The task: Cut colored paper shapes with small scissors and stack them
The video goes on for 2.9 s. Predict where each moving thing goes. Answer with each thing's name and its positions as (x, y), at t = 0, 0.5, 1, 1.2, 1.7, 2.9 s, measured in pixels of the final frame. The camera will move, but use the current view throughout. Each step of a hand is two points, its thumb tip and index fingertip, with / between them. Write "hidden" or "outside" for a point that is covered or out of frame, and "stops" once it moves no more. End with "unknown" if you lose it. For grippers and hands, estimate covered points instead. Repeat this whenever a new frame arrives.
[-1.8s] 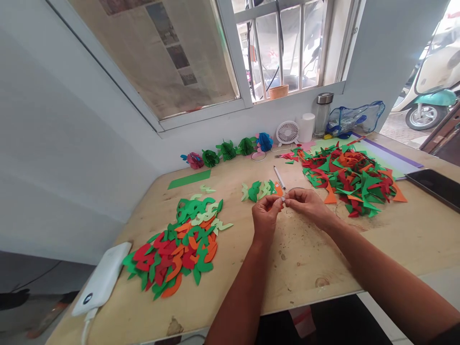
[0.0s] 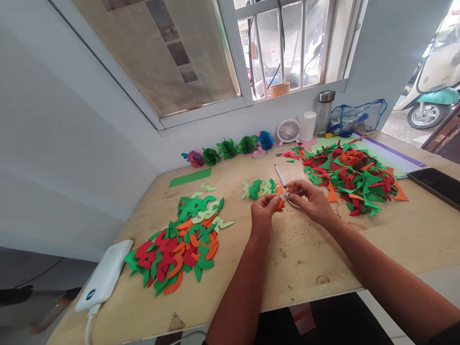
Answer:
right hand: (289, 195)/(285, 189) (291, 188)/(284, 190) (288, 193)/(285, 189) (293, 186)/(291, 183) (290, 191)/(285, 181) (292, 187)/(290, 177)

